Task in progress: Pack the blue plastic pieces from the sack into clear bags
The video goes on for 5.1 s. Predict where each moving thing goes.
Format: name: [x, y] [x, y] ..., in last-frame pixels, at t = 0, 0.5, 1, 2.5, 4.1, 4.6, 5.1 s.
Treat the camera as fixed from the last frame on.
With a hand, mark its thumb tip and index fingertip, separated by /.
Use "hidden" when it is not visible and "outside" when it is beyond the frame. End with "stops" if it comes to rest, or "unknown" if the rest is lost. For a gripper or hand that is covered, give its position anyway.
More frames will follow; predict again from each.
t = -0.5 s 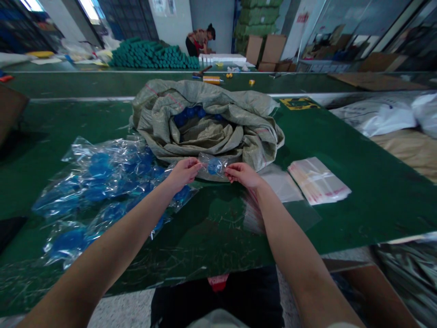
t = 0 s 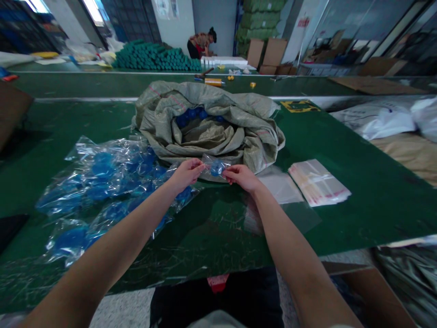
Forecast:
blue plastic piece in a clear bag: [216, 169] [217, 167] [219, 167] [220, 160] [183, 194] stops
left hand: [208, 166]/[204, 168] [208, 165]/[203, 167] [209, 166]/[204, 167] [196, 159]/[202, 172] unknown
right hand: [222, 173]/[223, 178] [227, 166]/[226, 171] [226, 167]/[226, 170] [225, 164]/[225, 167] [268, 181]/[266, 184] [201, 139]/[196, 137] [183, 141]/[181, 136]

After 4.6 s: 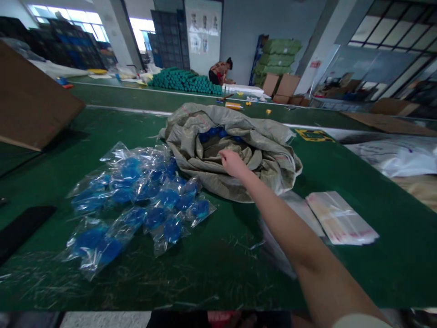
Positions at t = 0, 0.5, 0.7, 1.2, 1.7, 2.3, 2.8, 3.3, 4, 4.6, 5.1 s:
round blue plastic piece: hidden hidden [211, 148] [241, 203] [241, 202] [272, 204] [277, 206] [276, 204] [221, 157] [227, 160] [233, 163]
clear plastic bag: hidden hidden hidden hidden [289, 217] [288, 217] [293, 215] [297, 213] [240, 168] [245, 166] [248, 167]
right hand: [223, 158]/[218, 155] [203, 157]/[202, 151] [209, 152]/[212, 142] [243, 213]/[241, 196] [284, 213]/[283, 216] [294, 209]/[291, 209] [301, 212]/[299, 216] [313, 191]/[314, 195] [248, 167]/[246, 168] [249, 153]/[249, 164] [251, 160]/[249, 164]

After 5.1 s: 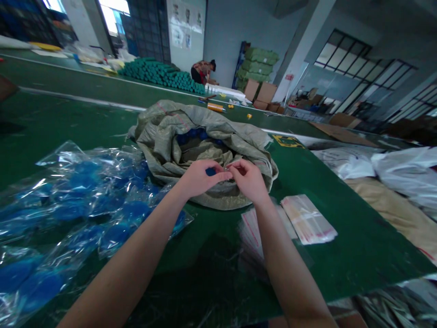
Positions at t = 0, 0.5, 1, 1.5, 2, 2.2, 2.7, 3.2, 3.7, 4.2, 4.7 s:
round blue plastic piece: [211, 171] [209, 171] [208, 169] [209, 171] [211, 174] [210, 174] [208, 175] [205, 167] [201, 163] [206, 169] [211, 174]
clear plastic bag: [227, 175] [226, 176] [220, 174] [222, 170] [224, 170] [225, 170] [226, 163] [221, 164] [217, 163] stops
left hand: [231, 174]/[225, 175] [226, 170]/[222, 172] [215, 169]/[215, 171] [214, 171]/[210, 172] [218, 173]/[215, 178] [219, 172]/[215, 177] [219, 171]/[215, 176] [211, 169]/[209, 172] [208, 163]/[207, 167] [209, 161]/[209, 164] [208, 161]/[208, 163]
right hand: [230, 168]/[228, 172] [225, 175]/[221, 176] [226, 173]/[226, 176] [230, 171]/[231, 171] [230, 172]/[231, 173] [232, 171]/[233, 172] [236, 171]/[237, 165] [229, 170]/[231, 168] [229, 172]/[224, 166] [209, 181]/[210, 178] [211, 180]/[211, 176]

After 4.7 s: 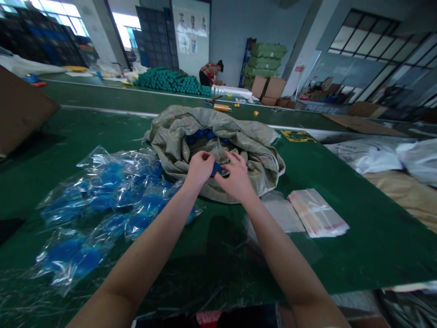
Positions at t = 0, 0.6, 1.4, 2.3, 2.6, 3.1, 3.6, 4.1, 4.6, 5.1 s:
round blue plastic piece: [216, 169] [223, 157] [227, 166] [224, 165] [226, 167] [225, 167] [227, 165] [230, 166] [226, 164] [231, 169]
clear plastic bag: [219, 159] [217, 161] [221, 169] [218, 168] [221, 170] [221, 170] [223, 168] [225, 170] [226, 171] [231, 176]
left hand: [213, 157]/[214, 159] [210, 157]/[210, 161] [218, 160]/[217, 169] [214, 155]/[214, 164] [217, 156]/[217, 169] [215, 157]/[217, 170] [217, 159]/[218, 172] [222, 163]/[220, 172] [217, 163]/[222, 170] [224, 164]/[226, 172]
right hand: [215, 174]/[216, 171] [228, 160]/[224, 159] [229, 172]/[229, 169] [228, 172]/[226, 168] [227, 172]/[226, 170] [224, 167]/[226, 166] [224, 167]/[228, 163] [227, 168]/[229, 166] [232, 160]/[228, 160] [239, 162]/[235, 163]

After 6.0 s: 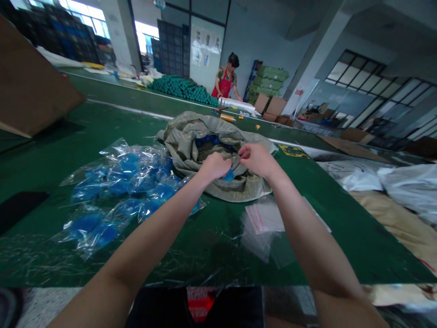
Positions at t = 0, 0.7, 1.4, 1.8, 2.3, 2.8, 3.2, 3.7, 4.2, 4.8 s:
round blue plastic piece: [229, 175] [229, 193] [229, 188] [227, 188] [225, 192] stops
clear plastic bag: [231, 171] [230, 188] [231, 183] [229, 184] [228, 186] [229, 188] stops
left hand: [229, 162]/[227, 174] [238, 179]/[233, 177] [229, 170]/[229, 172] [228, 169]/[227, 171] [225, 171]/[222, 171] [239, 175]/[237, 177] stops
right hand: [243, 160]/[238, 155] [238, 175]/[236, 168] [242, 175]/[242, 175] [239, 173]/[238, 175] [240, 177]/[237, 178] [238, 177]/[235, 179] [239, 180]/[235, 179] stops

